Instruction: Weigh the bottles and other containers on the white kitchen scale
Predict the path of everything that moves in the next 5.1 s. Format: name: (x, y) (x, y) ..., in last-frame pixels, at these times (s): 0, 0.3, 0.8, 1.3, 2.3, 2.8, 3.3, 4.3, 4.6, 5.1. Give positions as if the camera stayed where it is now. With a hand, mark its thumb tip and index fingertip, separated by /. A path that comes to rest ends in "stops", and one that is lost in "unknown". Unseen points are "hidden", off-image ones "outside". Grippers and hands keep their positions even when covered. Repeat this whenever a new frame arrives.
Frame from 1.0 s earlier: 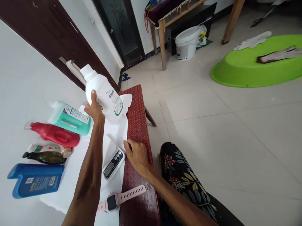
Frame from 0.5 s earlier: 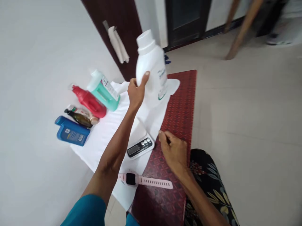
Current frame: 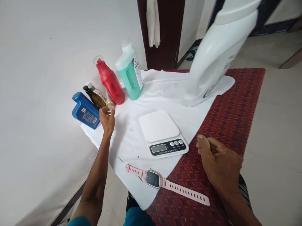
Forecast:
blue plastic bottle: (86, 112) (86, 112) (88, 115) (117, 104) (159, 105) (155, 100) (170, 68) stops
dark olive pump bottle: (96, 99) (96, 99) (96, 99) (96, 99) (96, 99) (96, 99) (96, 99) (95, 101) (95, 102) (127, 109)
left hand: (113, 108)/(108, 109) (88, 111)/(69, 114) (92, 115)/(82, 119) (119, 115)/(108, 110) (152, 123)/(133, 103) (153, 108)/(140, 101) (170, 73)/(159, 72) unknown
right hand: (200, 135)/(196, 148) (197, 136)/(197, 148) (199, 134)/(197, 147) (201, 135)/(199, 149) (204, 134)/(202, 149) (204, 134)/(207, 151) (207, 134)/(207, 151) (198, 133)/(196, 146) (199, 133)/(196, 147) (201, 135)/(202, 151)

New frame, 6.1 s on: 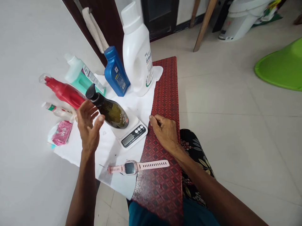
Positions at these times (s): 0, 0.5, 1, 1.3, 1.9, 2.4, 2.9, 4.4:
dark olive pump bottle: (111, 111) (111, 112) (119, 86) (122, 85) stops
beige squeeze tube: (74, 114) (74, 114) (74, 114) (74, 114) (74, 114) (76, 113) (74, 129) (82, 115)
left hand: (104, 116)/(92, 102) (122, 118)/(109, 108) (127, 87)/(116, 83) (130, 87)/(120, 83) (80, 117)/(69, 117) (85, 118)/(77, 116) (76, 135)/(76, 136) (108, 125)/(102, 121)

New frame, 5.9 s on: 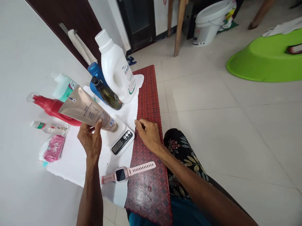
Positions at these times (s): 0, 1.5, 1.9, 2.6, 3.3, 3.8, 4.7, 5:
beige squeeze tube: (88, 110) (117, 88) stops
clear bottle with white cap: (50, 128) (50, 128) (47, 130) (51, 137) (92, 122) (95, 121) (135, 102) (135, 101)
left hand: (100, 119)/(97, 119) (60, 131)/(39, 135) (59, 129)/(46, 131) (68, 136)/(57, 139) (101, 127)/(85, 119) (106, 123)/(95, 123) (142, 109)/(125, 101) (101, 113)/(92, 113)
right hand: (135, 121)/(141, 131) (132, 125)/(137, 133) (131, 124)/(137, 132) (133, 124)/(138, 134) (134, 122)/(140, 132) (135, 121)/(140, 131) (141, 120)/(143, 109) (139, 121)/(144, 110)

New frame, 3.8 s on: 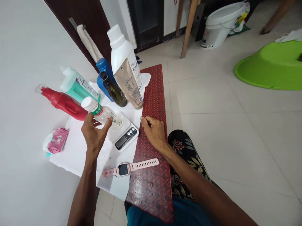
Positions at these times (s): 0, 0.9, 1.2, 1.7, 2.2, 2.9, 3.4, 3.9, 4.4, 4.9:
clear bottle with white cap: (102, 114) (142, 98) stops
translucent handled bottle of green liquid: (79, 87) (79, 87) (79, 87) (79, 88) (72, 110) (46, 127) (89, 107) (86, 108) (86, 107) (64, 100)
left hand: (113, 117)/(101, 116) (149, 105)/(133, 96) (108, 108)/(98, 107) (76, 89)/(82, 98) (65, 111)/(70, 121) (34, 139)/(45, 158) (79, 113)/(82, 128) (62, 136)/(69, 132) (76, 123)/(83, 132) (51, 102)/(60, 121)
right hand: (141, 117)/(145, 128) (147, 117)/(150, 106) (145, 118)/(151, 108) (145, 117)/(151, 108) (146, 117)/(151, 108) (146, 118)/(150, 108) (147, 117)/(150, 107) (147, 116)/(153, 107) stops

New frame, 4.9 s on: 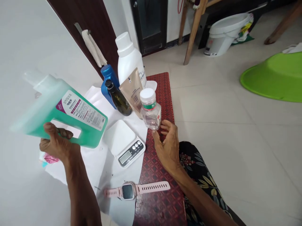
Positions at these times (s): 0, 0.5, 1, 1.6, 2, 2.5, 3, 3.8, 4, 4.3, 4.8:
translucent handled bottle of green liquid: (64, 113) (86, 96) (88, 89) (84, 90) stops
red detergent bottle: (53, 104) (53, 104) (53, 104) (64, 110) (58, 128) (44, 177) (59, 147) (93, 122) (93, 124) (95, 123) (95, 123)
left hand: (48, 117)/(57, 136) (74, 95)/(79, 105) (87, 93)/(87, 100) (66, 110)/(68, 116) (62, 124)/(67, 137) (48, 180)/(48, 202) (49, 160)/(63, 176) (94, 135)/(96, 149) (91, 141)/(95, 145) (63, 168)/(86, 152) (79, 157)/(94, 157)
right hand: (154, 131)/(160, 122) (154, 129)/(161, 122) (152, 130)/(160, 123) (151, 132)/(159, 124) (150, 133)/(159, 125) (152, 133)/(158, 125) (154, 133)/(158, 125) (154, 132)/(159, 124) (154, 133)/(159, 125) (154, 135)/(159, 127) (153, 137)/(159, 130)

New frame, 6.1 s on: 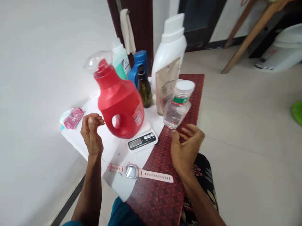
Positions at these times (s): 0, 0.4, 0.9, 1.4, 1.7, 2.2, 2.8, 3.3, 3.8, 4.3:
red detergent bottle: (120, 102) (120, 102) (112, 100) (105, 92) stops
pink pack of wet wipes: (72, 118) (72, 118) (72, 118) (72, 118) (72, 118) (72, 118) (84, 132) (125, 121) (129, 122) (129, 122)
left hand: (89, 116)/(95, 118) (87, 121)/(85, 117) (102, 101)/(100, 114) (102, 90)/(100, 103) (100, 91)/(100, 103) (78, 115)/(62, 111) (85, 132)/(74, 130) (125, 122)/(116, 110) (104, 123)/(99, 114) (132, 133)/(107, 113)
right hand: (173, 131)/(187, 125) (170, 131)/(184, 126) (174, 130)/(184, 125) (174, 128)/(182, 123) (172, 128)/(182, 124) (169, 131)/(181, 128) (173, 131)/(179, 126) (175, 131)/(186, 125) (177, 131)/(189, 125) (172, 130)/(185, 123)

